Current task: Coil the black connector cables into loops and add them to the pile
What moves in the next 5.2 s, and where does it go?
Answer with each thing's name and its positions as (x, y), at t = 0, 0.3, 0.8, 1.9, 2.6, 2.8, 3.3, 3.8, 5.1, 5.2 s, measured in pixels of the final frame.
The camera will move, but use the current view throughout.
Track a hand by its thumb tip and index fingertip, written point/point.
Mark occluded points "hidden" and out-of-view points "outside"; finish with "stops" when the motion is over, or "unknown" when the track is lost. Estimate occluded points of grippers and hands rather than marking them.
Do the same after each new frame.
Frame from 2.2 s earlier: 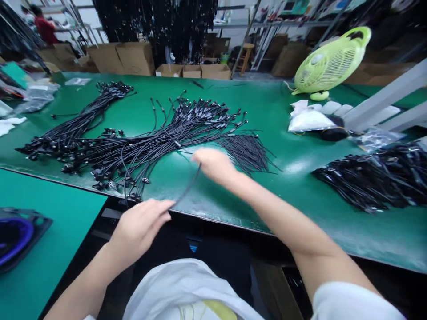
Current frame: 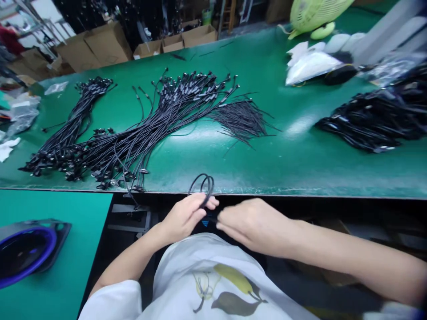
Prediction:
black connector cable: (204, 188) (204, 183) (207, 196) (205, 192) (212, 204) (213, 205) (216, 201) (219, 199) (206, 164) (204, 165)
left hand: (201, 209)/(208, 210) (196, 191)/(201, 203) (211, 204)/(207, 219) (210, 201)/(207, 209) (212, 208)/(213, 218) (211, 207)/(211, 210) (221, 199)/(218, 212) (220, 200)/(218, 210) (206, 163)/(208, 174) (206, 163)/(209, 171)
right hand: (222, 219)/(231, 225) (214, 181)/(214, 184) (211, 187)/(198, 189) (217, 205)/(210, 200) (214, 209)/(221, 206) (214, 211)/(223, 218) (219, 204)/(223, 203) (221, 203)/(224, 202) (271, 101)/(266, 106) (274, 104)/(268, 109)

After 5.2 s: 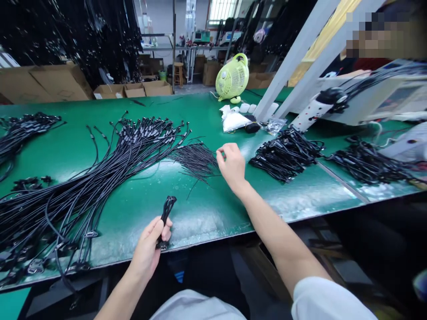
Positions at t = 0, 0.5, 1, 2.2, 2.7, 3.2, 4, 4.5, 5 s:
black connector cable: (165, 219) (178, 222) hidden (153, 264) (167, 239) (192, 243) (297, 151) hidden hidden
black twist tie: (221, 154) (176, 230) hidden (153, 258) hidden hidden hidden hidden hidden
left hand: (166, 218)/(172, 224) (172, 229)/(180, 227) (176, 262)/(178, 269) (125, 234)/(161, 246) (176, 259)/(174, 229) (193, 239)/(190, 252) (195, 227)/(197, 222) (119, 230)/(124, 217) (54, 193)/(49, 187)
right hand: (217, 155)/(214, 157) (182, 236)/(178, 236) (181, 264)/(181, 259) (162, 254)/(169, 261) (167, 243)/(174, 254) (195, 232)/(186, 228) (278, 155)/(282, 144) unknown

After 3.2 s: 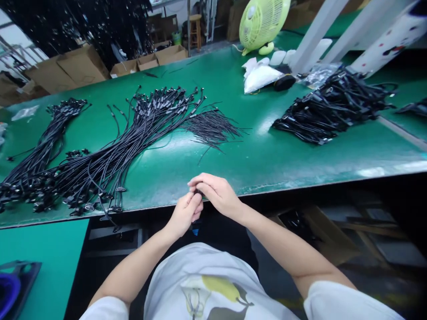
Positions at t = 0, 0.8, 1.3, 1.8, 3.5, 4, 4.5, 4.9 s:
black connector cable: (198, 193) (337, 96) hidden hidden hidden hidden hidden hidden
black connector cable: hidden hidden hidden hidden (155, 169) (141, 162) (174, 179) (179, 180)
left hand: (199, 190)/(197, 202) (204, 184)/(207, 182) (140, 184)/(143, 176) (92, 160)/(88, 156) (134, 162)/(144, 159) (90, 175)/(104, 175) (176, 193)/(184, 196) (166, 185)/(177, 204)
right hand: (199, 182)/(193, 182) (308, 106)/(318, 91) unknown

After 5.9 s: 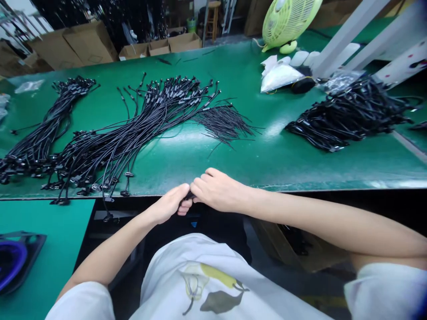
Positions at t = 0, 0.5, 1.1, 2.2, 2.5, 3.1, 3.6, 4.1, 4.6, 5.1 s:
black connector cable: (189, 195) (199, 195) (203, 184) (187, 160) (186, 165) (185, 171) (201, 173) (195, 184) (184, 173) (186, 174)
black twist tie: hidden hidden hidden (202, 141) (195, 166) (186, 177) hidden hidden hidden (186, 173)
left hand: (193, 183)/(194, 199) (203, 197)/(197, 203) (202, 185)/(203, 190) (186, 161)/(190, 170) (186, 164)/(190, 165) (183, 174)/(191, 173) (187, 189)/(190, 191) (190, 205)/(200, 195) (175, 174)/(189, 178) (180, 177)/(185, 172)
right hand: (194, 195)/(199, 192) (205, 192)/(209, 195) (202, 188)/(210, 191) (210, 132)/(206, 133) (195, 169)/(192, 167) (192, 178)/(190, 180) (188, 196)/(184, 191) (196, 194)/(200, 196) (188, 171)/(194, 180) (191, 173)/(193, 180)

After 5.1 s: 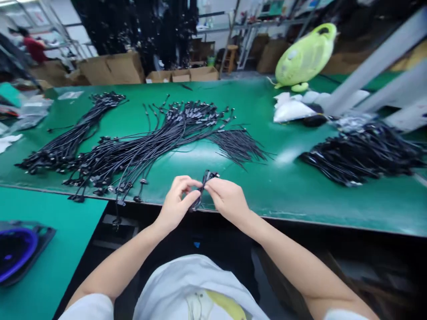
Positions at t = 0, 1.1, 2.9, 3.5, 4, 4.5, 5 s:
black connector cable: (202, 189) (227, 183) hidden hidden hidden hidden hidden
black connector cable: hidden hidden hidden (195, 112) (197, 150) (230, 148) (217, 200)
left hand: (199, 190)/(202, 187) (229, 194)/(228, 191) (155, 164)/(157, 165) (142, 173)/(146, 181) (193, 190)/(196, 196) (163, 176)/(166, 180) (210, 214)/(214, 219)
right hand: (207, 189)/(208, 196) (234, 174)/(228, 168) (226, 159)/(218, 152) unknown

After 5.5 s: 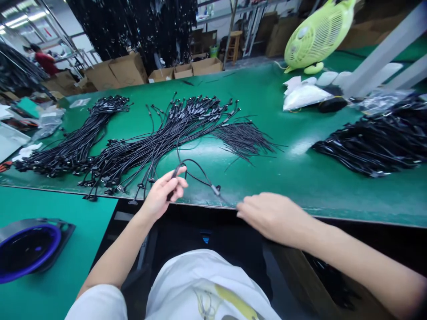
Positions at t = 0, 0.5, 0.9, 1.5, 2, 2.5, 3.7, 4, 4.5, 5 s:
black connector cable: (197, 172) (210, 189) (208, 195) (209, 209) (210, 205) (210, 192) (215, 226) (214, 229) (219, 208) (208, 176)
left hand: (179, 179)/(186, 171) (203, 190)/(206, 207) (193, 186)/(198, 207) (216, 220)/(215, 235) (215, 206)/(224, 216) (209, 195)/(221, 206) (218, 223)/(214, 234) (224, 228)/(217, 237) (220, 209)/(216, 218) (208, 175)/(208, 183)
right hand: (240, 213)/(247, 216) (217, 179)/(216, 186) (216, 184)/(214, 193) (214, 196)/(209, 206) (215, 185)/(210, 194) (203, 214)/(215, 185) (221, 225)/(225, 227) (225, 224)/(228, 229) (226, 210)/(227, 215) (268, 139)/(262, 138)

